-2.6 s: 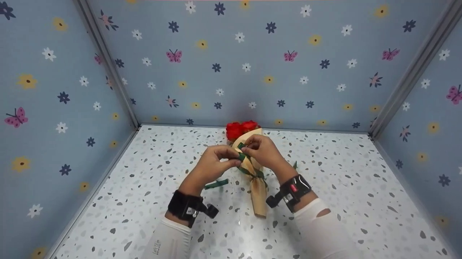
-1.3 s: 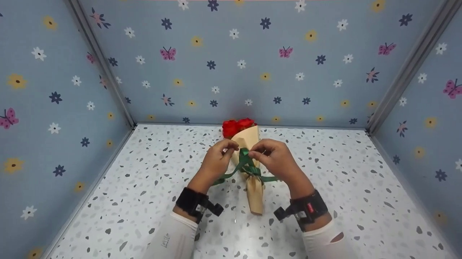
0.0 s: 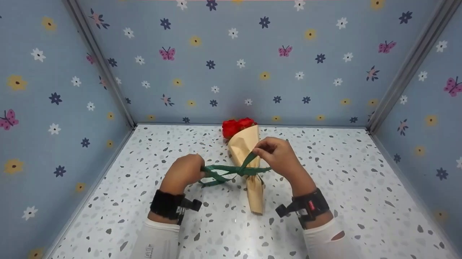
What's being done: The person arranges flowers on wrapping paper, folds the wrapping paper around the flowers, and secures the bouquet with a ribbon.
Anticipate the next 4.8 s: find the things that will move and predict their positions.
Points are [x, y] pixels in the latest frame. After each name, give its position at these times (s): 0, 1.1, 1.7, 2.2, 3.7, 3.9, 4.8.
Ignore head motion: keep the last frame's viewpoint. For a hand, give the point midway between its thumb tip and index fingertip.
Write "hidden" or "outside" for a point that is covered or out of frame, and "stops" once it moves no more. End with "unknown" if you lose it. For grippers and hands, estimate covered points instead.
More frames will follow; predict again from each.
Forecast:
green ribbon: [240, 170] [244, 172] [229, 173] [235, 172] [240, 176] stops
left hand: [200, 173] [245, 156] [229, 152] stops
right hand: [249, 148] [243, 150] [230, 178] [216, 195] [251, 182] [250, 177] [244, 169]

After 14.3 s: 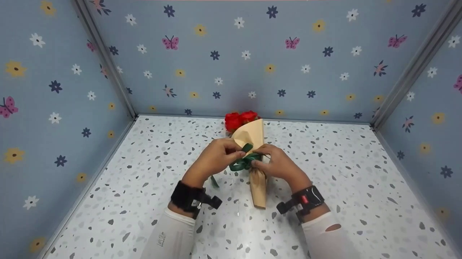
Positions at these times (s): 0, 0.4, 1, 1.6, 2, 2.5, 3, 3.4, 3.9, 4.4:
green ribbon: [245, 162] [248, 160] [252, 159] [254, 161] [254, 163] [254, 166] stops
left hand: [239, 152] [238, 152] [226, 155] [223, 160] [222, 160] [218, 162] [217, 166] [214, 169] [213, 173] [218, 170]
right hand: [247, 154] [253, 148] [268, 145] [279, 150] [286, 152] [299, 158] [307, 160] [312, 159] [313, 159] [306, 155]

